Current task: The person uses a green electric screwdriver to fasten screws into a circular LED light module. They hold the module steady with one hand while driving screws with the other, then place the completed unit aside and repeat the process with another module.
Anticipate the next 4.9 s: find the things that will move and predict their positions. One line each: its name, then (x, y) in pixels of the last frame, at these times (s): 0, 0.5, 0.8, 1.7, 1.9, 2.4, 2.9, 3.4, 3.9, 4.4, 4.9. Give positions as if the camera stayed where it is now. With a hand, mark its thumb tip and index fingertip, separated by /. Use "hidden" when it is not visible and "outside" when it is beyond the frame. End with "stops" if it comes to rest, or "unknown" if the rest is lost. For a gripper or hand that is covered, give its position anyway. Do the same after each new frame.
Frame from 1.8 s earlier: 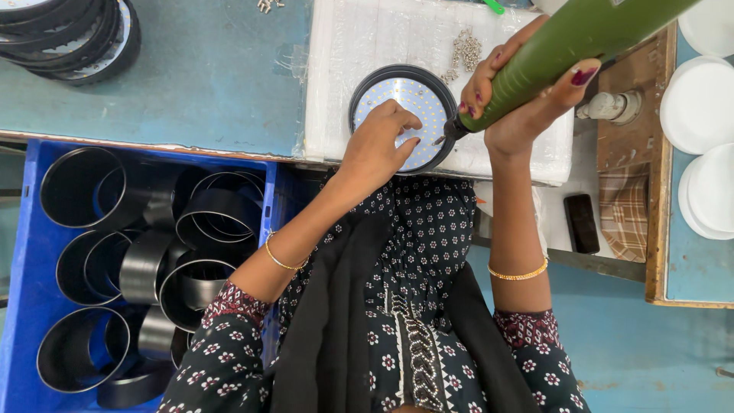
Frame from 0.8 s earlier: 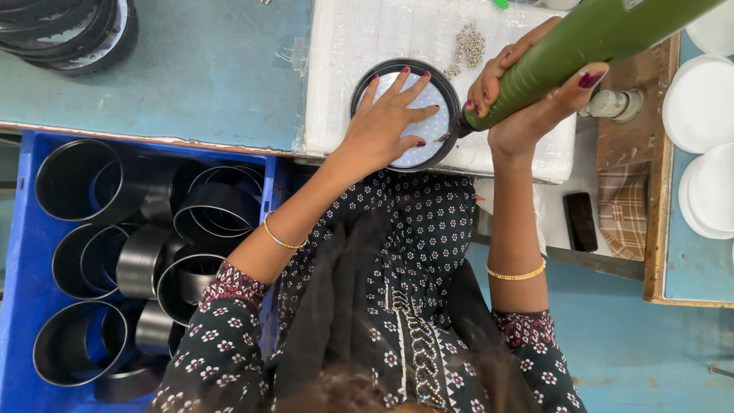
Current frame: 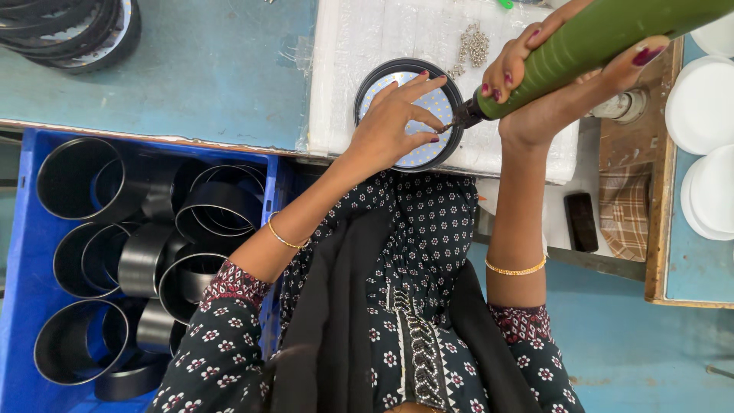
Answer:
green electric screwdriver: (579, 48) (580, 43) (569, 49) (581, 55) (580, 60) (584, 64) (591, 67) (595, 68) (594, 73) (600, 82) (593, 89)
left hand: (434, 146)/(439, 133) (432, 138)/(440, 133) (432, 145)/(430, 139) (427, 144)/(438, 126) (413, 153)/(425, 109) (415, 154)/(426, 110) (419, 156)/(429, 110) stops
right hand: (666, 66)/(538, 50) (661, 67)/(541, 43) (653, 65)/(530, 52) (647, 89)/(533, 60) (621, 94)/(529, 72) (616, 102)/(527, 76) (614, 106)/(528, 79) (624, 111)/(537, 79) (620, 117)/(537, 84) (607, 134)/(526, 96) (591, 140)/(519, 97)

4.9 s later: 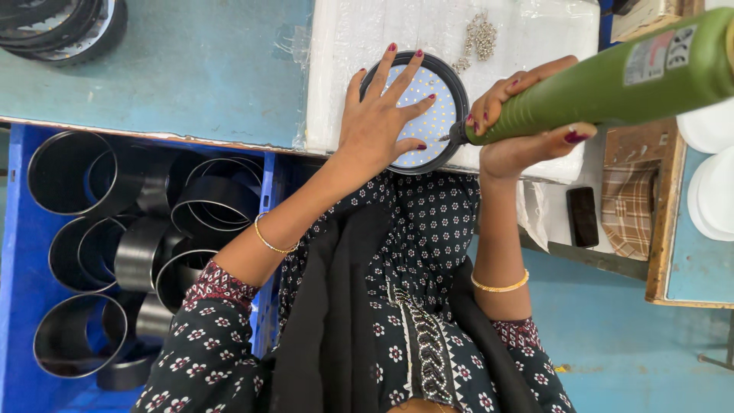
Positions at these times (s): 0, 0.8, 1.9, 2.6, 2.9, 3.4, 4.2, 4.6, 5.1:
green electric screwdriver: (596, 87) outside outside outside outside outside outside (568, 39) (562, 48)
left hand: (419, 152)/(432, 104) (384, 73)/(390, 61) (386, 77)/(392, 68) (392, 69)/(397, 60) (393, 69)/(398, 63) (395, 69)/(402, 60) (388, 69)/(394, 57) (389, 60)/(393, 49) (391, 61)/(394, 48)
right hand: (593, 139)/(520, 93) outside (590, 8)/outside outside outside outside outside (588, 98)/(480, 72) (583, 109)/(480, 73)

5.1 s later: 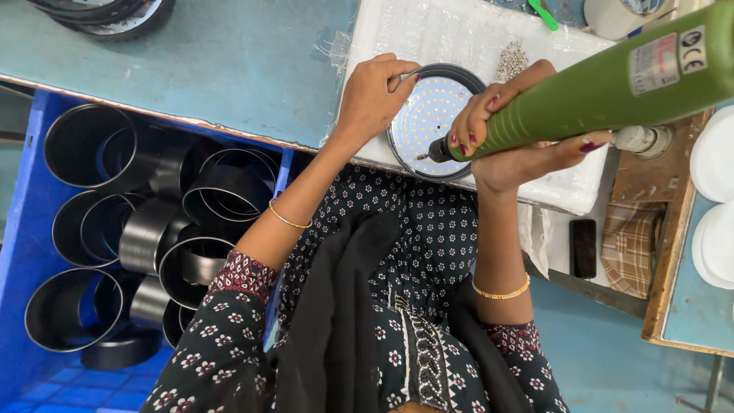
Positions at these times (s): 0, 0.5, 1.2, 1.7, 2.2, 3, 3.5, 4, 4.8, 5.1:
green electric screwdriver: (585, 94) (583, 122) (563, 79) (606, 52) stops
round LED module with black rim: (439, 123) (442, 122) (433, 124) (452, 26) outside outside hidden hidden hidden hidden
round LED module with black rim: hidden hidden hidden outside outside outside (418, 113) (411, 135) (420, 139) (421, 140)
left hand: (415, 80)/(419, 68) (420, 79)/(424, 67) (407, 74)/(403, 68) outside outside unknown
right hand: (601, 156)/(504, 107) (587, 182)/(504, 121) (587, 131)/(493, 95) (668, 139)/(660, 112) (589, 110)/(564, 117) (619, 227)/(632, 204) unknown

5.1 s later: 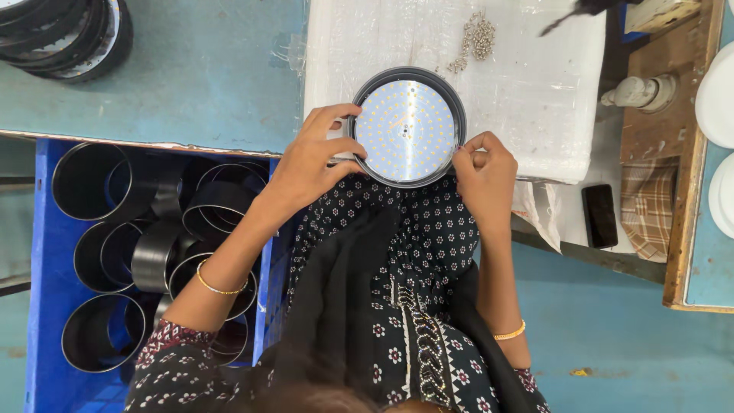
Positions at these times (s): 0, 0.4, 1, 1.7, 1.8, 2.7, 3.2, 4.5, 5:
green electric screwdriver: (591, 6) (591, 6) (591, 6) (591, 6) (591, 6) (591, 6) (591, 6) (591, 6) outside
round LED module with black rim: (407, 127) (400, 128) (400, 124) (402, 123) (403, 124) (402, 124) (404, 124) (393, 132) (389, 132)
left hand: (360, 173)/(361, 156) (330, 127)/(345, 130) (399, 171)/(414, 93) (376, 169)/(428, 109) (374, 168)/(429, 111) (367, 131)/(431, 131) (367, 135)/(432, 134) (436, 63)/(436, 57) (441, 40)/(441, 32)
right hand: (461, 153)/(465, 160) (421, 181)/(423, 198) (445, 130)/(452, 105) (446, 135)/(450, 106) (446, 135)/(450, 107) (447, 135)/(451, 108) (449, 135)/(454, 108) (434, 128)/(441, 110) unknown

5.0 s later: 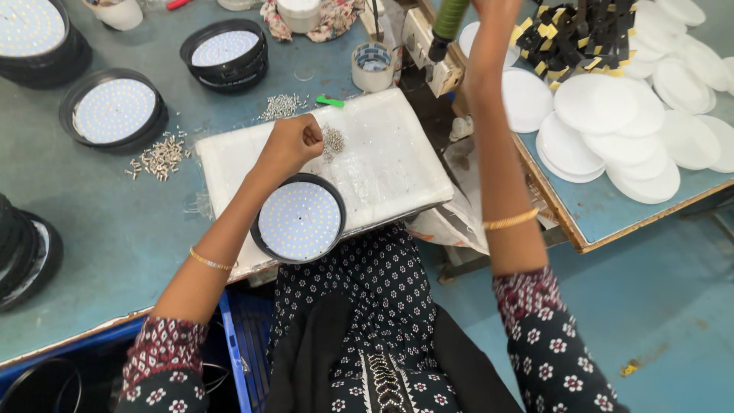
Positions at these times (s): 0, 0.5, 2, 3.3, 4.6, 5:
green electric screwdriver: (400, 42) (418, 27) (414, 100) (405, 132) (434, 88) (456, 70)
round LED module with black rim: (298, 219) (298, 219) (298, 219) (314, 209) stops
left hand: (323, 144)/(320, 140) (339, 215)/(334, 214) (355, 224)/(342, 216) (337, 242)/(319, 193) (340, 157)/(337, 151) (347, 174)/(348, 168)

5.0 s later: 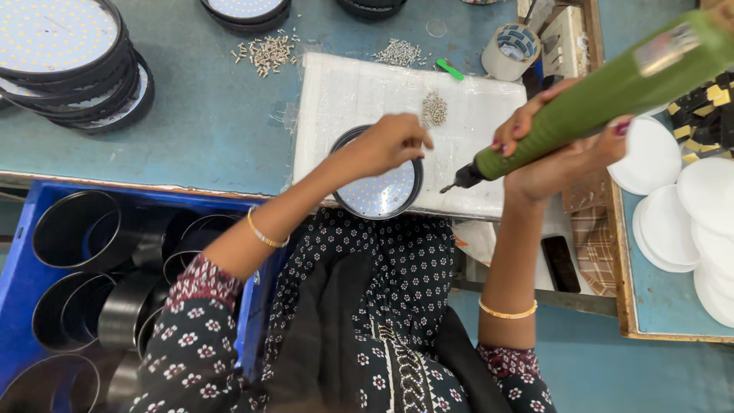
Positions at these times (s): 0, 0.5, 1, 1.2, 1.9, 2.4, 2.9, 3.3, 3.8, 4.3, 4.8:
green electric screwdriver: (596, 101) (571, 89) (550, 91) (521, 84) (465, 71) (465, 77) (461, 78) (457, 79) (523, 74) (513, 83) (528, 78)
small silver screw: (428, 153) (428, 184) (420, 179) (407, 160) (399, 153) hidden hidden hidden hidden hidden hidden
left hand: (422, 154)/(426, 148) (426, 200)/(420, 194) (416, 189)/(414, 183) (406, 169)/(399, 162) (375, 171)/(396, 153) (386, 184)/(389, 153) (386, 181)/(388, 153) (386, 172)/(389, 153) (407, 143)/(404, 131) (415, 131)/(413, 121) (410, 135)/(406, 111)
right hand: (638, 128)/(544, 108) (651, 125)/(540, 98) (629, 117)/(523, 87) (580, 96)/(495, 65) (501, 62)/(450, 57) (509, 72)/(453, 64) (497, 72)/(446, 66) (490, 71)/(442, 65) (581, 82)/(503, 67) (578, 86)/(499, 72) (591, 87)/(505, 73)

